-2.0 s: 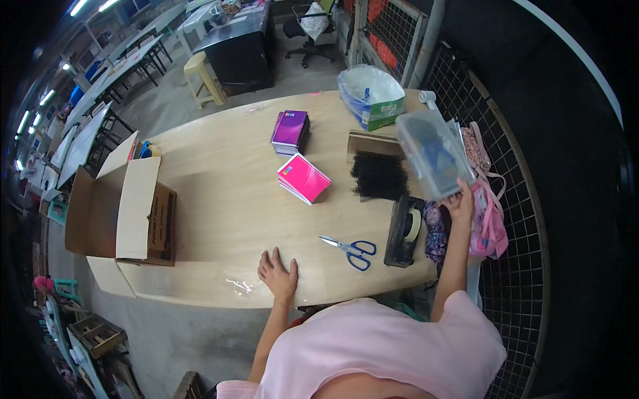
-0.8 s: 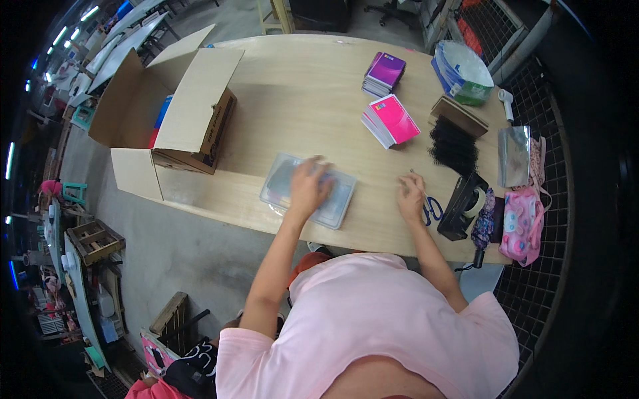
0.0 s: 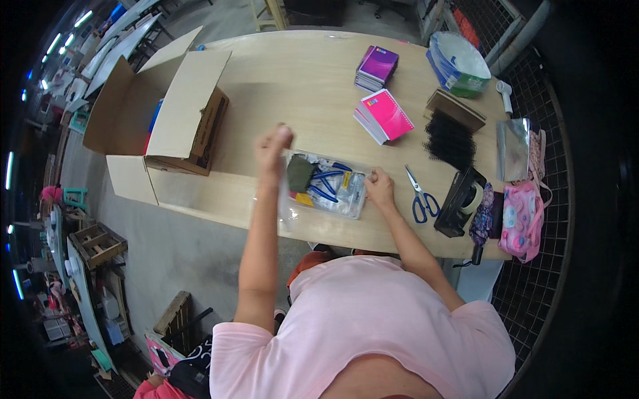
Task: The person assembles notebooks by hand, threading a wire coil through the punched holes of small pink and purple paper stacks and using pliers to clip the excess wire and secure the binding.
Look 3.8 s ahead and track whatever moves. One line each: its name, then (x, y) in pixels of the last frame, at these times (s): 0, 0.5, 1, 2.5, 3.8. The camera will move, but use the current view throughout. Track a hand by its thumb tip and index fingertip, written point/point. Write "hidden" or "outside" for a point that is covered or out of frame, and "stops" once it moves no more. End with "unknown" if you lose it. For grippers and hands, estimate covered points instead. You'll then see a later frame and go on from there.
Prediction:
clear plastic tool box: (326, 186) (322, 193) (322, 193) (316, 190) (427, 165)
clear plastic box lid: (285, 185) (243, 179) (240, 149) (314, 187) (432, 162)
blue-handled pliers: (323, 184) (318, 192) (403, 178) (411, 172) (411, 172)
left hand: (287, 135)/(289, 138) (225, 181)/(221, 166) (238, 164)/(233, 148) (362, 211)/(343, 183) (418, 171)/(404, 156)
right hand: (364, 179)/(370, 171) (328, 193)/(321, 176) (404, 189)/(408, 170) (345, 176)/(348, 174) (514, 153)/(530, 151)

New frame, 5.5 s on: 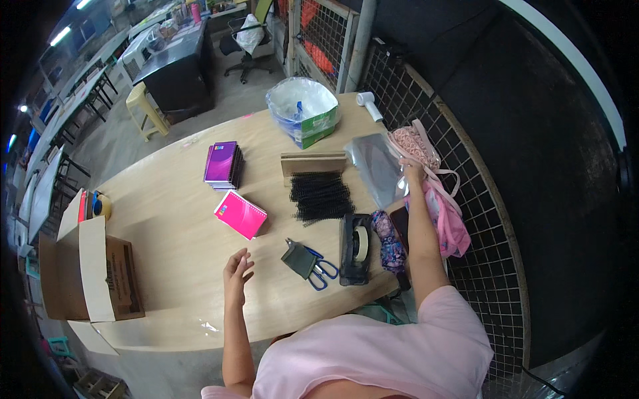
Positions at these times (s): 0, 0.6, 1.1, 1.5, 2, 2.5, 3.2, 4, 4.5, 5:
stack of purple notebooks: (223, 165) (223, 165) (229, 162) (232, 165) (243, 161) (237, 162) stops
plastic-lined blue and green bag: (304, 112) (304, 112) (304, 112) (304, 112) (304, 112) (310, 103) (190, 291) (163, 249) stops
left hand: (244, 258)/(246, 251) (255, 299)/(231, 285) (199, 212)/(192, 208) (219, 161)/(228, 162) (230, 161)/(235, 160) (185, 277)/(193, 270) (156, 309)/(147, 303) (97, 284)/(79, 277) (227, 338)/(217, 309) (265, 326)/(253, 296)
right hand: (405, 164)/(402, 159) (321, 151)/(326, 132) (241, 141)/(250, 147) (236, 145)/(236, 158) (247, 142)/(245, 153) (312, 116)/(319, 111) (215, 282)/(213, 271) (284, 289)/(285, 273) (323, 267)/(341, 250) (390, 260)/(411, 248)

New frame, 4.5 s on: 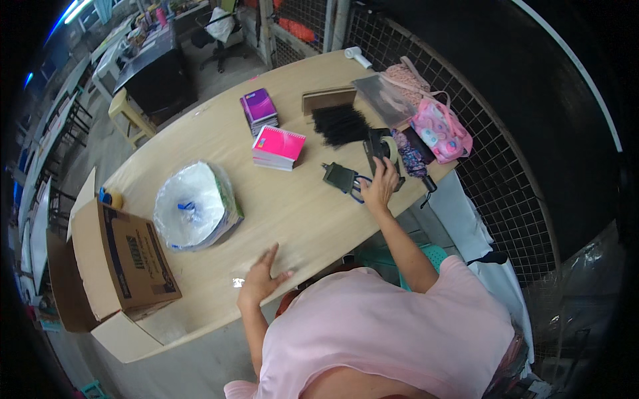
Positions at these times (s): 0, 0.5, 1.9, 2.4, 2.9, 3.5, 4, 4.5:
stack of pink notebooks: (279, 148) (279, 148) (279, 148) (279, 148) (279, 148) (279, 148) (279, 148) (290, 160)
black tape dispenser: (384, 157) (384, 157) (384, 157) (389, 156) (408, 148) (400, 136) stops
left hand: (289, 272)/(272, 243) (326, 247)/(307, 218) (478, 151)/(477, 138) (346, 229)/(337, 222) (308, 231)/(298, 223) (326, 219)/(314, 208) (234, 157)/(240, 156) (256, 164)/(270, 168)
right hand: (361, 182)/(376, 158) (413, 172)/(428, 157) (434, 148)/(443, 132) (380, 192)/(398, 173) (408, 171)/(423, 165) (401, 158)/(415, 148) (344, 155)/(346, 143) (297, 147)/(293, 148)

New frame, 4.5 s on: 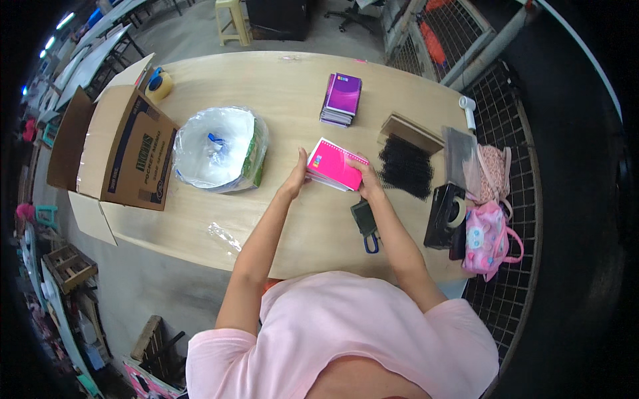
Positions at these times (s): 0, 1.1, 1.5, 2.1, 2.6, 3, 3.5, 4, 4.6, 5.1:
dark green pad: (363, 217) (363, 209) (419, 211) (417, 218) stops
blue-handled scissors: (370, 237) (370, 237) (370, 237) (397, 230) (443, 227) (497, 190) (504, 229) (474, 175) hidden hidden
pack of clear plastic sleeves: (462, 162) (462, 162) (462, 162) (462, 162) (462, 162) (462, 162) (462, 163) (490, 161) (464, 165) (460, 158)
left hand: (301, 147)/(315, 156) (288, 166)/(297, 165) (285, 186)/(290, 182) (294, 193)/(291, 184) (295, 195)/(290, 184) (388, 219)/(385, 203) (470, 164)/(457, 163) (506, 122)/(504, 133) (473, 178)/(459, 160) (357, 208)/(352, 194)
right hand: (350, 158)/(347, 154) (356, 228)/(375, 199) (404, 218)/(426, 202) (380, 247)/(403, 234) (450, 232)/(437, 218) (490, 196)/(486, 188) (492, 244)/(494, 231) (461, 183)/(469, 177) (473, 225)/(478, 222) (411, 207)/(409, 199)

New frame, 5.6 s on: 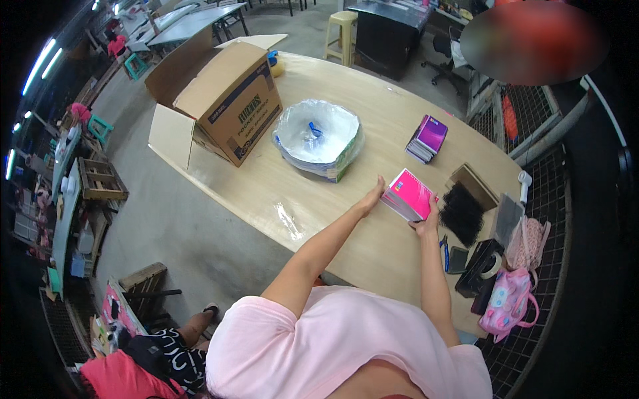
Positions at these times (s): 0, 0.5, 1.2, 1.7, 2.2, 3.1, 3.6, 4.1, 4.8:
plastic-lined blue and green bag: (318, 139) (318, 139) (347, 105) stops
single pink notebook: hidden hidden hidden (413, 177) (407, 173) (390, 221) (388, 219) (389, 225) (382, 226)
left hand: (379, 175)/(385, 180) (359, 179)/(350, 187) (366, 133)/(348, 131) (404, 167)/(397, 161) (399, 162)/(391, 154) (377, 219)/(385, 204) (383, 218)/(387, 213) (383, 222)/(385, 219) (376, 224)/(379, 220)
right hand: (435, 191)/(419, 192) (427, 183)/(424, 187) (435, 215)/(437, 211) (427, 202)/(432, 198) (429, 209)/(442, 202) (395, 228)/(403, 217) (394, 225)/(400, 221) (452, 236)/(457, 226) (423, 238)/(421, 228)

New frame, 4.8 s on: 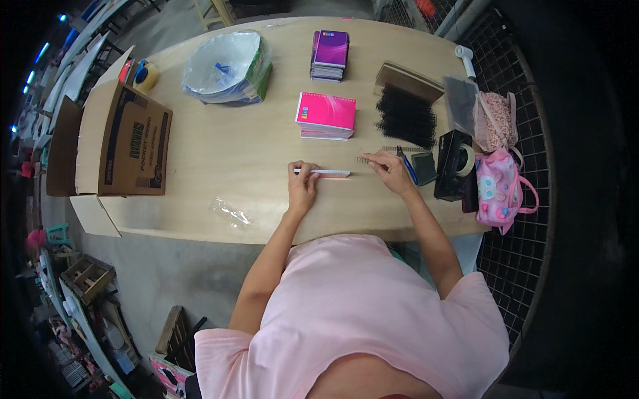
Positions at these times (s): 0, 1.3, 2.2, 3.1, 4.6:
dark green pad: (424, 168) (424, 168) (424, 168) (422, 172) (343, 170)
black wire coil: (373, 161) (365, 171) (371, 171) (367, 182) (354, 190)
right hand: (372, 165)/(364, 155) (358, 174)/(355, 169) (342, 172)/(345, 165) (428, 180)/(418, 151) (343, 173)/(340, 166)

